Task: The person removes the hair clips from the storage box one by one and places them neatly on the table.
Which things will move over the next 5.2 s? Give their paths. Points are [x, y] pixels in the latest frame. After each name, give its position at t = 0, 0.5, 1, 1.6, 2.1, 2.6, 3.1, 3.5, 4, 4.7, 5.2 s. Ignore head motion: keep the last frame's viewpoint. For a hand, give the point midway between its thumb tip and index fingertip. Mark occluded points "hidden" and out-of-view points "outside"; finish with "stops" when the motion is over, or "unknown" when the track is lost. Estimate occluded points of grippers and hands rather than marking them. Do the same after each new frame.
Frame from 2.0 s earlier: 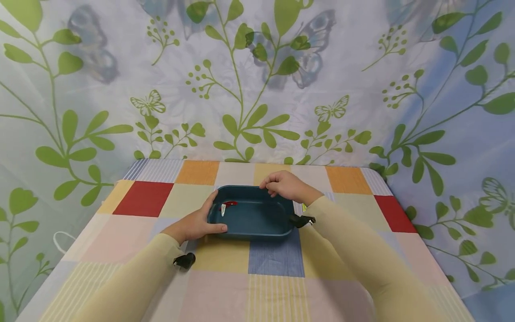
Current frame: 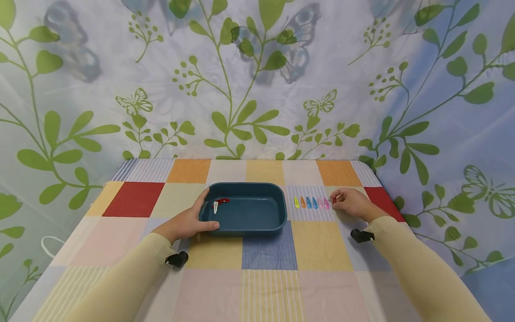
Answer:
right hand: [336, 204] [336, 204] [335, 205] [335, 204] [336, 203] [336, 204] [335, 204] [335, 204] [321, 185] [238, 193] [225, 201]

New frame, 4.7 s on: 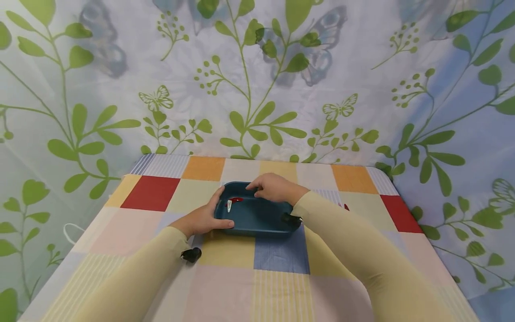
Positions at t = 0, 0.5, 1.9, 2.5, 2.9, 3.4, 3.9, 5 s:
red hair clip: [237, 199] hidden [239, 207] [239, 207] [263, 187] [321, 176] [359, 199] [356, 208]
right hand: [254, 193] [240, 200] [243, 207] [245, 205] [265, 189] [322, 176] [361, 200] [359, 209]

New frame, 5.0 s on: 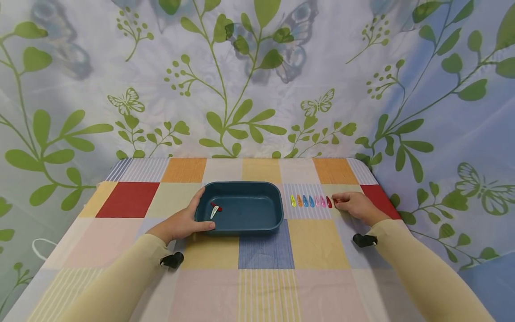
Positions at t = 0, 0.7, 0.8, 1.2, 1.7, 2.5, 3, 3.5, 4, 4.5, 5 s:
white hair clip: [214, 211] [214, 211] [214, 211] [214, 211] [214, 211] [214, 211] [214, 211] [214, 211] [213, 215] [216, 212] [232, 199]
right hand: [338, 202] [339, 203] [339, 203] [338, 205] [339, 204] [336, 187] [257, 184] [218, 207] [214, 216] [218, 215] [231, 201]

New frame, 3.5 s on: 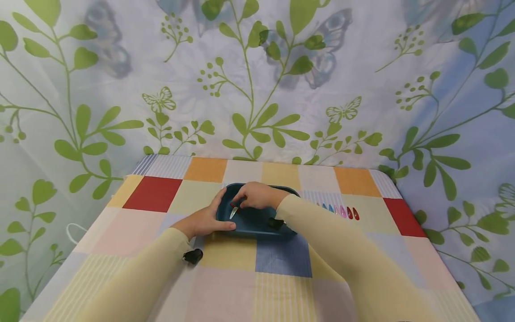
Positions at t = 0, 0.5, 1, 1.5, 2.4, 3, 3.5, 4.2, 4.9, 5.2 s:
white hair clip: [233, 212] [232, 215] [236, 211] [252, 200] [318, 182] [359, 195] [366, 211] [363, 214] stops
right hand: [239, 206] [234, 215] [238, 214] [252, 201] [320, 182] [361, 195] [370, 210] [366, 213] stops

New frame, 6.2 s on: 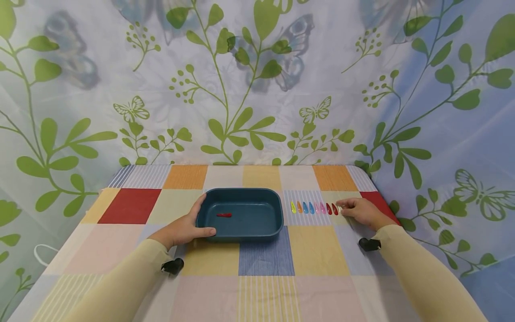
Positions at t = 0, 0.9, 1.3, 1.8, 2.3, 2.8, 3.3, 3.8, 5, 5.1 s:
red hair clip: [224, 215] [224, 215] [224, 215] [223, 213] hidden hidden hidden [242, 195] [342, 197] [345, 200]
right hand: [343, 209] [273, 187] [235, 202] [225, 215] [224, 218] [224, 217] [227, 212] [243, 194] [346, 197] [348, 200]

